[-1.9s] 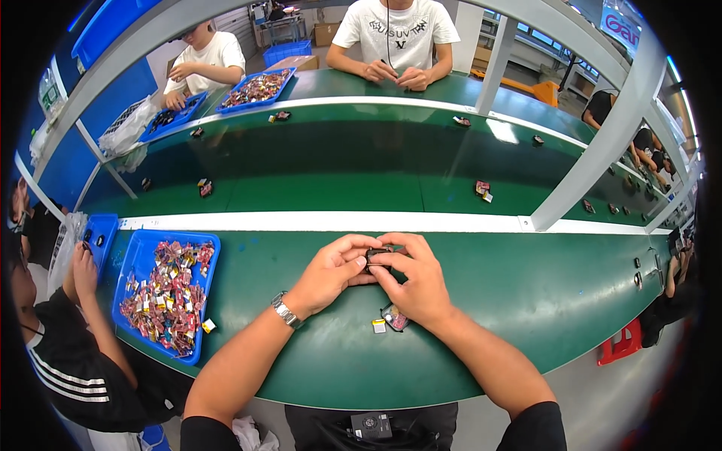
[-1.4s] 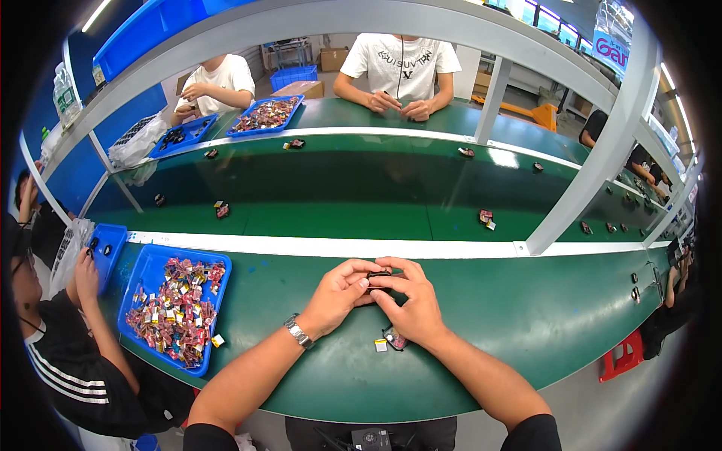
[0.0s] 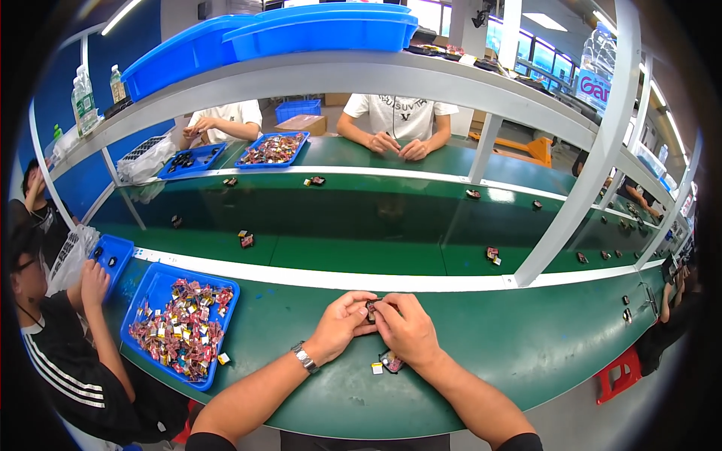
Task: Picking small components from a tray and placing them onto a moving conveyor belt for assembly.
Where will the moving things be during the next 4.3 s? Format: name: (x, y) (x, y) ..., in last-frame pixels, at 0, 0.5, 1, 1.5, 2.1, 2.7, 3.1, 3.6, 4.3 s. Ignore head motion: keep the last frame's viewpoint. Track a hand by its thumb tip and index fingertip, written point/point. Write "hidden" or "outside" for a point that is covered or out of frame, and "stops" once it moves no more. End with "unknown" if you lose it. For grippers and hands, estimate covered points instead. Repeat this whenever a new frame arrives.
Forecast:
small black casing with red circuit board and battery: (371, 311) (374, 312) (383, 321) (430, 257) (493, 250) stops
small black casing with red circuit board and battery: (390, 362) (390, 362) (390, 362) (390, 362) (381, 340) (373, 313) stops
left hand: (366, 308)/(374, 298) (364, 310)/(373, 301) (366, 308)/(369, 301) (352, 296)/(357, 292) (365, 305)/(371, 304) (362, 307)/(372, 294) (364, 310)/(373, 295) (367, 317)/(379, 299) (369, 317)/(378, 303)
right hand: (381, 315)/(380, 306) (378, 315)/(376, 306) (378, 311)/(378, 299) (433, 249)/(441, 242) (383, 353)/(383, 319) (381, 317)/(378, 302) (380, 321)/(381, 315) (377, 323)/(375, 316) (378, 322)/(376, 318)

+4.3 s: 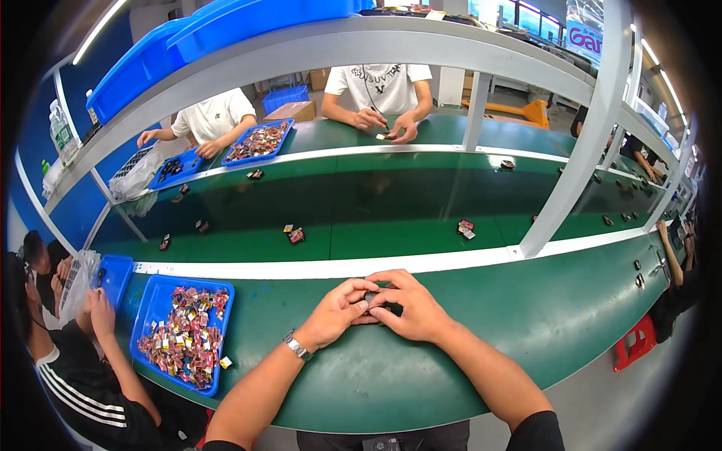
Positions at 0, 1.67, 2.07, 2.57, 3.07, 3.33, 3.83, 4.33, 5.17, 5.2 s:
left hand: (368, 305)/(376, 288) (359, 294)/(367, 283) stops
right hand: (377, 310)/(375, 305) (374, 304)/(367, 293) (372, 307)/(365, 296) (379, 297)/(375, 289) stops

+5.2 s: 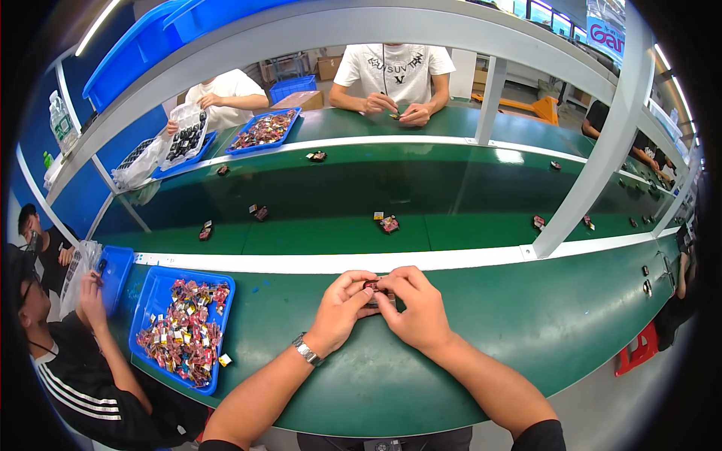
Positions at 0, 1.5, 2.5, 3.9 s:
small black casing with red circuit board and battery: (373, 294) (378, 297) (425, 245) (484, 222)
small black casing with red circuit board and battery: (389, 224) (389, 224) (389, 224) (374, 308)
left hand: (370, 289)/(375, 277) (369, 292)/(373, 280) (374, 291)/(378, 270) (377, 296)/(389, 285)
right hand: (382, 295)/(384, 284) (383, 294)/(381, 285) (433, 236)/(432, 229) (395, 315)/(391, 301)

